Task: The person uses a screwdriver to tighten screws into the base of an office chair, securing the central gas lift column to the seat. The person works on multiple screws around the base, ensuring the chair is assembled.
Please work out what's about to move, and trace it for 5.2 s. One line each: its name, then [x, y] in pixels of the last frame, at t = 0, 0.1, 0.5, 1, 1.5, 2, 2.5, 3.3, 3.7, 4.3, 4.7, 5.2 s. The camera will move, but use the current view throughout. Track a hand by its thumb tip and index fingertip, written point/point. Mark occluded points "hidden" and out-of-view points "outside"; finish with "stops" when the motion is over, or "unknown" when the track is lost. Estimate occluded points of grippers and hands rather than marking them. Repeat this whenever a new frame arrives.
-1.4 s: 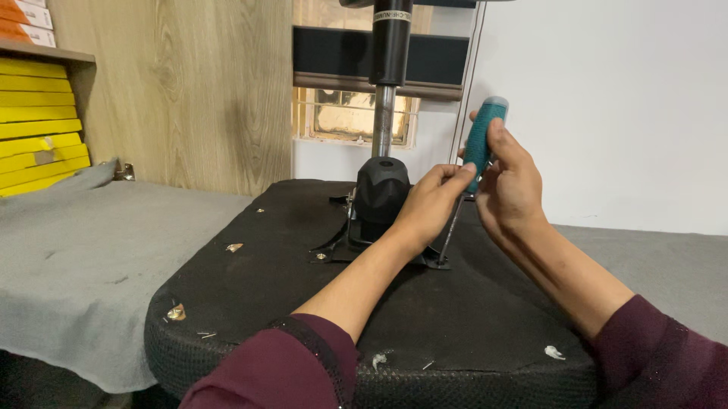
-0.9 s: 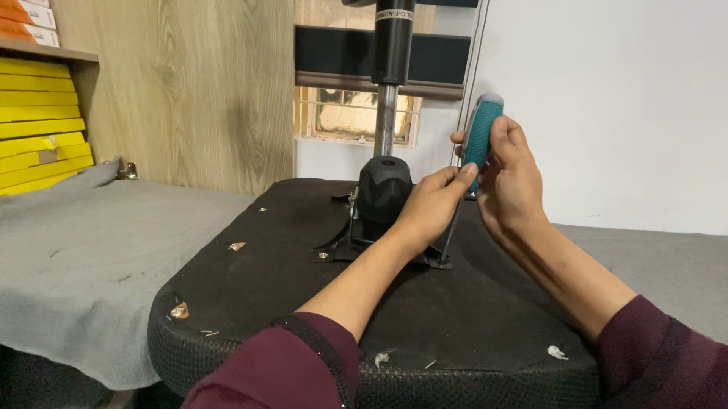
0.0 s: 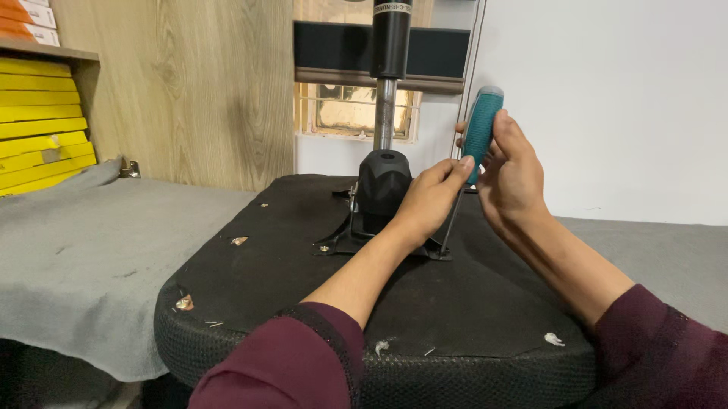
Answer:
teal and grey screwdriver: [472, 167] [471, 168] [476, 168] [473, 170] [472, 170] [471, 164] [471, 166] [477, 169] [473, 178] [478, 181] [505, 186] [502, 201]
left hand: [473, 159]/[473, 180] [478, 167]/[467, 175] [479, 171]/[466, 172] [471, 162]/[474, 178] [472, 153]/[486, 165] [470, 163]/[471, 178] [477, 167]/[469, 171] [481, 171]/[468, 172] [454, 133]/[463, 143] [322, 195]/[329, 199] [306, 252]/[274, 227] [245, 235]/[230, 222]
right hand: [507, 116]/[478, 121] [492, 110]/[465, 119] [492, 114]/[469, 117] [495, 116]/[475, 121] [503, 112]/[474, 115] [500, 114]/[477, 122] [482, 115]/[466, 122] [488, 117]/[472, 115] [484, 121]/[464, 129] [438, 193]/[459, 214] [473, 183]/[456, 214] [481, 183]/[440, 224]

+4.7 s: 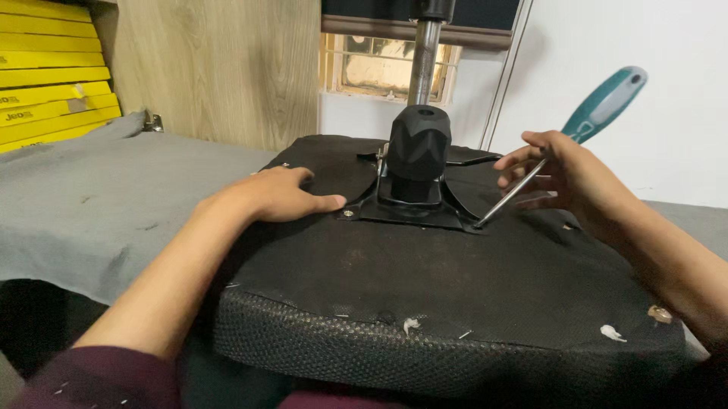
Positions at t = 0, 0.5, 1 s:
teal and grey screwdriver: [565, 142] [562, 157] [555, 145]
left hand: [338, 206]/[305, 181] [277, 184]/[262, 172] [279, 182]/[252, 172]
right hand: [527, 137]/[502, 173] [540, 134]/[484, 183] [528, 139]/[499, 172]

